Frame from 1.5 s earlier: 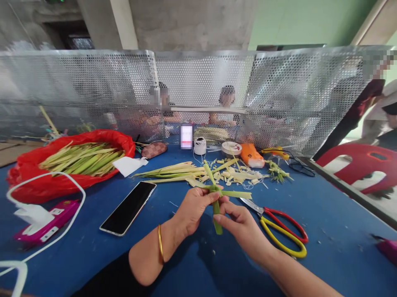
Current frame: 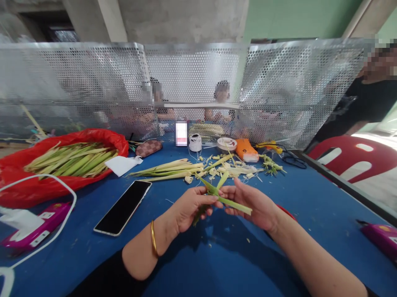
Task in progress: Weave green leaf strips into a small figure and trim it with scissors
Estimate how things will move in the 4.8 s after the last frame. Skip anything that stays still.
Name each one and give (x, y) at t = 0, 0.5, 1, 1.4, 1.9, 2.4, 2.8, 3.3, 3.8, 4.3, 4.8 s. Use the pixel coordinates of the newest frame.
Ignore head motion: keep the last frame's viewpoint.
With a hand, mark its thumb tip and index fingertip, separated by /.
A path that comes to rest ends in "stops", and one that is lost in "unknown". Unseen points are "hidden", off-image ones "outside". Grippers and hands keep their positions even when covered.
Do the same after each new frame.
woven green leaf figure: (215, 194) (212, 190) (218, 205) (221, 213) (223, 208) (230, 232) (228, 226) (227, 228) (211, 185) (213, 189) (211, 190)
left hand: (220, 198)/(220, 195) (215, 189)/(213, 190) (225, 198)/(224, 205) (229, 206)/(228, 214) (231, 202)/(232, 213) (243, 223)/(244, 242) (238, 218)/(240, 234) (238, 230)/(243, 242) (218, 189)/(219, 186) (219, 190)/(221, 187) (216, 189)/(217, 185)
right hand: (232, 178)/(220, 192) (219, 200)/(223, 211) (220, 192)/(223, 197) (224, 190)/(228, 199) (228, 183)/(233, 182) (227, 216)/(223, 213) (222, 207)/(223, 205) (217, 204)/(219, 207) (216, 195)/(215, 201) (210, 207)/(213, 224) (208, 212)/(212, 228)

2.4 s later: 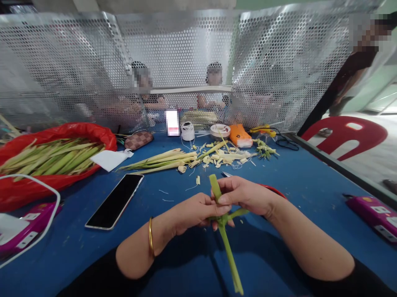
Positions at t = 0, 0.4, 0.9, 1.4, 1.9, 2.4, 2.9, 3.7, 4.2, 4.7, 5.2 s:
woven green leaf figure: (221, 217) (219, 212) (219, 213) (201, 173) (204, 177) (202, 178) (205, 177) (202, 177) (204, 182) (207, 185) (206, 181)
left hand: (234, 208)/(235, 225) (229, 203)/(232, 217) (230, 214)/(234, 225) (208, 177)/(210, 173) (209, 178)/(212, 174) (207, 176)/(208, 173) (211, 179)/(213, 177) (210, 182)/(208, 175) (209, 181)/(209, 178) stops
right hand: (218, 202)/(214, 199) (212, 193)/(214, 192) (208, 191)/(210, 193) (206, 182)/(207, 189) (201, 195)/(205, 210) (200, 200)/(204, 214) (201, 192)/(203, 205) (212, 182)/(213, 186) (212, 191)/(219, 205) (211, 192)/(218, 205) (212, 179)/(216, 192)

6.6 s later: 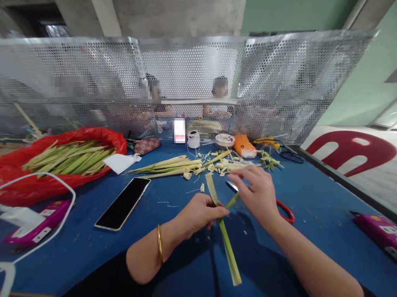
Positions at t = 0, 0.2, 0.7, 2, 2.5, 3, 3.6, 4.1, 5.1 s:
woven green leaf figure: (220, 210) (221, 214) (220, 212) (222, 204) (221, 207) (212, 189) (212, 187) (211, 187) (204, 186)
left hand: (231, 212)/(226, 218) (233, 216)/(225, 222) (232, 218)/(228, 224) (226, 198)/(229, 207) (229, 202)/(228, 206) (217, 183)/(217, 187) (219, 192)/(218, 187) (214, 189)/(216, 187) (209, 184)/(209, 185)
right hand: (227, 178)/(229, 179) (216, 198)/(226, 206) (218, 195)/(219, 201) (227, 179)/(226, 181) (218, 187)/(223, 199) (223, 182)/(221, 188) (209, 197)/(212, 210) (217, 188)/(216, 187) (220, 190)/(215, 191)

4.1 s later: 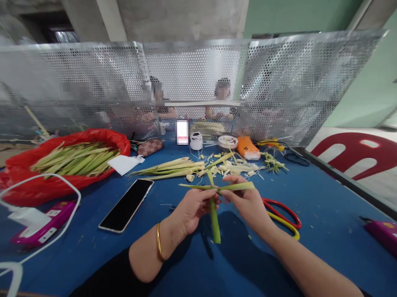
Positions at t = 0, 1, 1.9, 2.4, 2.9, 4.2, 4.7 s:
woven green leaf figure: (215, 190) (207, 189) (226, 190) (218, 198) (223, 208) (209, 190) (214, 194)
left hand: (218, 192)/(219, 190) (212, 186)/(212, 188) (215, 187)/(212, 191) (219, 191)/(221, 192) (232, 208)/(231, 212) (212, 190)/(217, 190) (219, 191)/(220, 191)
right hand: (220, 191)/(220, 190) (224, 194)/(218, 195) (226, 185)/(231, 194) (222, 189)/(228, 203) (225, 196)/(228, 204) (216, 208)/(214, 210) (215, 213)/(209, 215)

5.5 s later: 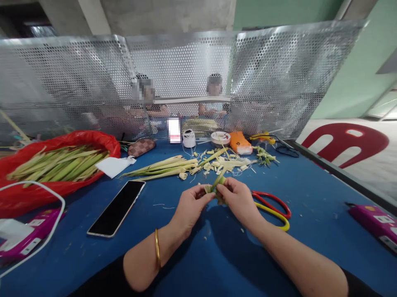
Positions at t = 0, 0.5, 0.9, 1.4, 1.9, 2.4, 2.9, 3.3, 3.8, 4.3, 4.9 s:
woven green leaf figure: (215, 189) (201, 187) (214, 191) (205, 187) (210, 189) (211, 191) (212, 193) (211, 191) (213, 195) (216, 198) (225, 217)
left hand: (218, 192)/(217, 189) (209, 190)/(206, 184) (219, 196)/(219, 191) (207, 189)/(206, 186) (210, 192)/(206, 188) (212, 194)/(208, 189) (214, 197)/(210, 190) (213, 196)/(210, 189) (213, 202)/(217, 190) (217, 205)/(221, 202) (224, 225)/(224, 231)
right hand: (216, 184)/(221, 191) (213, 196)/(203, 197) (218, 187)/(222, 195) (218, 195)/(212, 189) (217, 186)/(221, 193) (215, 191)/(222, 198) (216, 192)/(223, 199) (216, 192)/(221, 185) (218, 196)/(219, 185) (218, 189)/(217, 189) (218, 187)/(223, 194)

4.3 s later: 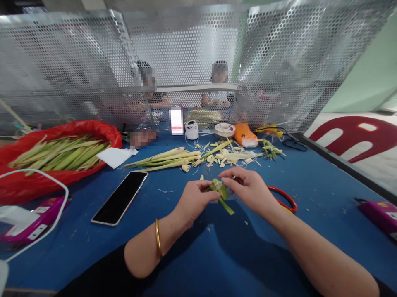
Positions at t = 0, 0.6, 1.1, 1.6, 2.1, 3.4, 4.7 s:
woven green leaf figure: (220, 190) (229, 209) (228, 211) (215, 186) (217, 189) (212, 178) (208, 179)
left hand: (221, 197)/(225, 195) (228, 218)/(228, 223) (241, 220)/(236, 226) (222, 184)/(222, 185) (230, 193)/(227, 194) (218, 178)/(217, 177) (215, 180)/(210, 178)
right hand: (222, 181)/(221, 181) (222, 179)/(227, 186) (217, 185)/(220, 190) (224, 171)/(224, 176) (220, 177)/(227, 186) (206, 191)/(209, 201) (218, 189)/(224, 201)

